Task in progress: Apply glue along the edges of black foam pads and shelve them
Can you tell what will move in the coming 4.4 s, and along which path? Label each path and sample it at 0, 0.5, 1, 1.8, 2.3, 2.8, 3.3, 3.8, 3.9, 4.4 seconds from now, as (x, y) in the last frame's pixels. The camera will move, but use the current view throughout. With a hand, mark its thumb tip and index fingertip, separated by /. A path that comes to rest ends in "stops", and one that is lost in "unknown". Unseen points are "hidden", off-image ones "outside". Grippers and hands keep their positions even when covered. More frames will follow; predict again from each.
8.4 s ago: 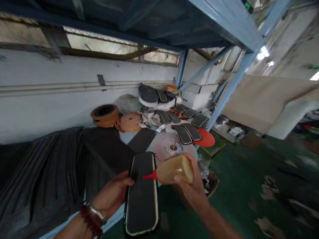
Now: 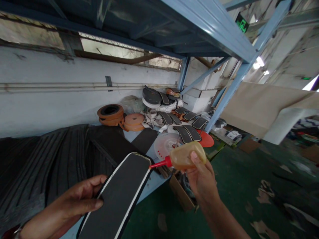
glue bottle with red nozzle: (185, 156) (174, 168) (165, 183) (166, 192) (182, 180) (179, 179) (165, 178) (192, 146) (192, 151) (200, 169)
black foam pad with white edge: (117, 197) (114, 204) (108, 207) (108, 187) (127, 173) (128, 172) (126, 164) (125, 158) stops
left hand: (105, 202)/(112, 185) (109, 200)/(115, 184) (108, 193)/(111, 179) (103, 182)/(102, 175) (117, 175)/(117, 166) (120, 174)/(120, 164) unknown
right hand: (192, 153)/(191, 149) (180, 164)/(181, 159) (173, 180)/(177, 164) (174, 194)/(180, 170) (190, 182)/(196, 166) (188, 178)/(192, 166) (174, 172)/(170, 169) (198, 143)/(199, 142) (198, 148)/(198, 147) (206, 166)/(205, 165)

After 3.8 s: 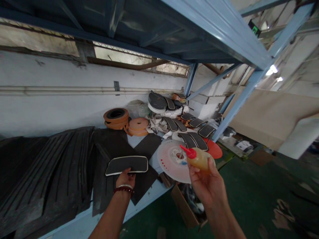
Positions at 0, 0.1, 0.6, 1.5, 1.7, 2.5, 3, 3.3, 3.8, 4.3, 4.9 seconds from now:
glue bottle with red nozzle: (199, 159) (199, 165) (208, 186) (199, 182) (194, 178) (200, 178) (201, 180) (197, 184) (192, 199) (190, 229) outside
black foam pad with white edge: (127, 165) (127, 166) (129, 167) (123, 196) (121, 211) (129, 206) (132, 205) (132, 209) (129, 217) (126, 224) (124, 210)
right hand: (207, 158)/(207, 156) (207, 163)/(207, 160) (216, 185)/(214, 182) (208, 178)/(203, 173) (204, 176)/(199, 170) (210, 177)/(206, 173) (209, 177)/(206, 173) (206, 182)/(204, 177) (202, 200)/(204, 186) (203, 236)/(205, 200) outside/(199, 209)

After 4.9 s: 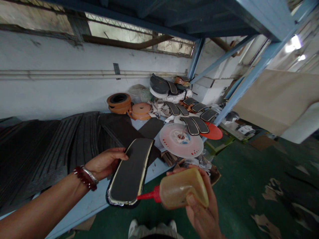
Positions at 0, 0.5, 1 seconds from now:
glue bottle with red nozzle: (181, 189) (176, 150) (181, 154)
black foam pad with white edge: (131, 171) (142, 176) (142, 173)
left hand: (130, 160)/(131, 155) (142, 168)/(142, 162) (142, 165)/(143, 159)
right hand: (190, 194)/(193, 170) (182, 148)/(185, 143) (183, 158)/(192, 144)

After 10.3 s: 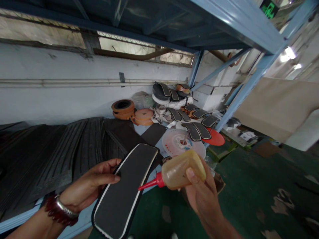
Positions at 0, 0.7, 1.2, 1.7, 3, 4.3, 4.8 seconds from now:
glue bottle with red nozzle: (181, 171) (172, 185) (188, 168) (184, 174) (199, 158) (203, 163) (194, 153)
black foam pad with white edge: (127, 189) (118, 181) (132, 167) (136, 163) hidden hidden hidden
left hand: (124, 180)/(128, 167) (117, 172)/(115, 164) (122, 167)/(123, 159) (127, 163)/(128, 155) unknown
right hand: (188, 169)/(193, 155) (180, 185)/(183, 163) (196, 166)/(203, 155) (192, 175)/(197, 161) (205, 156)/(205, 155) (208, 158)/(206, 157) (202, 150)/(199, 143)

